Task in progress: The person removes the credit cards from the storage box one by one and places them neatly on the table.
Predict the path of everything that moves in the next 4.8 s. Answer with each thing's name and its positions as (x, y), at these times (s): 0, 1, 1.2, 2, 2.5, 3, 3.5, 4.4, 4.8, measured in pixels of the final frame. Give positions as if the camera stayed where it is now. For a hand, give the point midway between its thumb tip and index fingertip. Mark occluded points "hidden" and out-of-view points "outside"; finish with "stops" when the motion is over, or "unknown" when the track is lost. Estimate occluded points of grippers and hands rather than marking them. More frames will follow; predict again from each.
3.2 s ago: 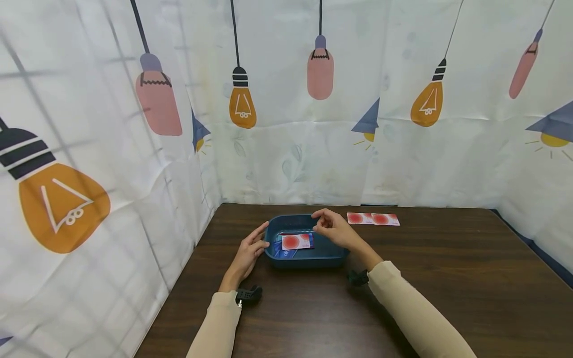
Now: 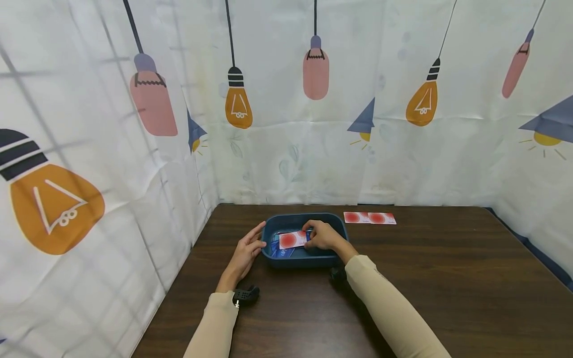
red and white card: (293, 240) (293, 235) (295, 233) (294, 227) (295, 219) (297, 213) (308, 213) (333, 214) (341, 213)
right hand: (294, 241) (295, 235) (295, 233) (295, 225) (297, 218) (300, 213) (312, 212) (338, 215) (347, 214)

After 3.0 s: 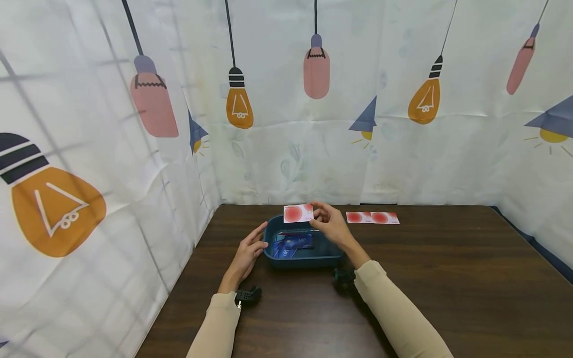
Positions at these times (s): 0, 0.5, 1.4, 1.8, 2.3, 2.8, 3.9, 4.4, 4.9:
red and white card: (298, 213) (310, 213) (335, 214) (343, 213) (351, 211) (360, 211) (363, 224) (364, 228) (363, 229)
right hand: (302, 213) (314, 212) (340, 215) (349, 214) (356, 212) (366, 212) (368, 224) (369, 228) (367, 229)

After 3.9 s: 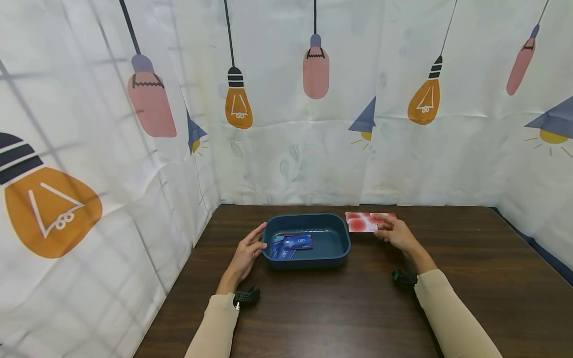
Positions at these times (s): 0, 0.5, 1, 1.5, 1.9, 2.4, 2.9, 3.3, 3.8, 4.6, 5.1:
right hand: (368, 225) (368, 229) (366, 230) (367, 231) (367, 231) (367, 231) (367, 233) (366, 233) (366, 230) (342, 219) (309, 233)

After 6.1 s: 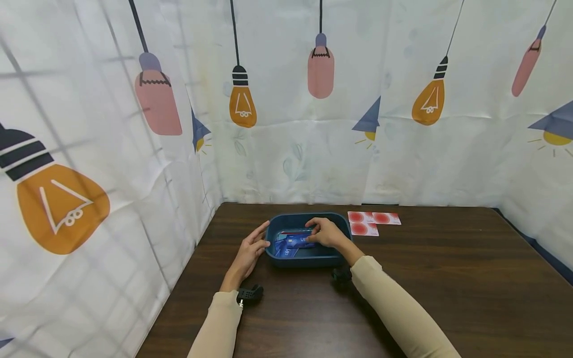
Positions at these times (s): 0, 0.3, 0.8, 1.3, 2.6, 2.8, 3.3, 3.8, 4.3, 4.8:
blue VIP card: (300, 241) (300, 241) (300, 241) (300, 241) (299, 240) (299, 239) (300, 237) (299, 233) (300, 231) (300, 224)
right hand: (297, 235) (299, 238) (300, 242) (300, 243) (298, 242) (299, 242) (298, 238) (298, 233) (299, 227) (300, 221)

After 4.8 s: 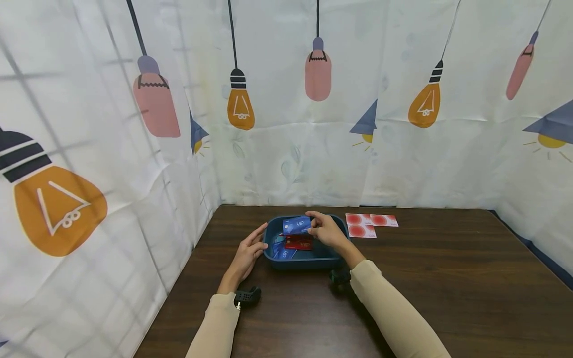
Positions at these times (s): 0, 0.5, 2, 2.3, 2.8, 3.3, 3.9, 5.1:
blue VIP card: (297, 226) (301, 225) (338, 218) (345, 216) (356, 214) (371, 215) (384, 220) (391, 232)
right hand: (298, 223) (301, 222) (343, 217) (349, 215) (360, 213) (374, 214) (388, 220) (396, 231)

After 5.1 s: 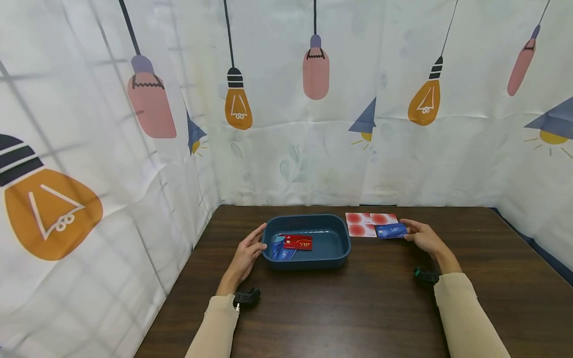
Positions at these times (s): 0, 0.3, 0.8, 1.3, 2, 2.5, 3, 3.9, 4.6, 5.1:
right hand: (397, 230) (397, 230) (396, 231) (396, 231) (395, 233) (395, 233) (397, 228) (367, 208) (323, 224) (303, 232)

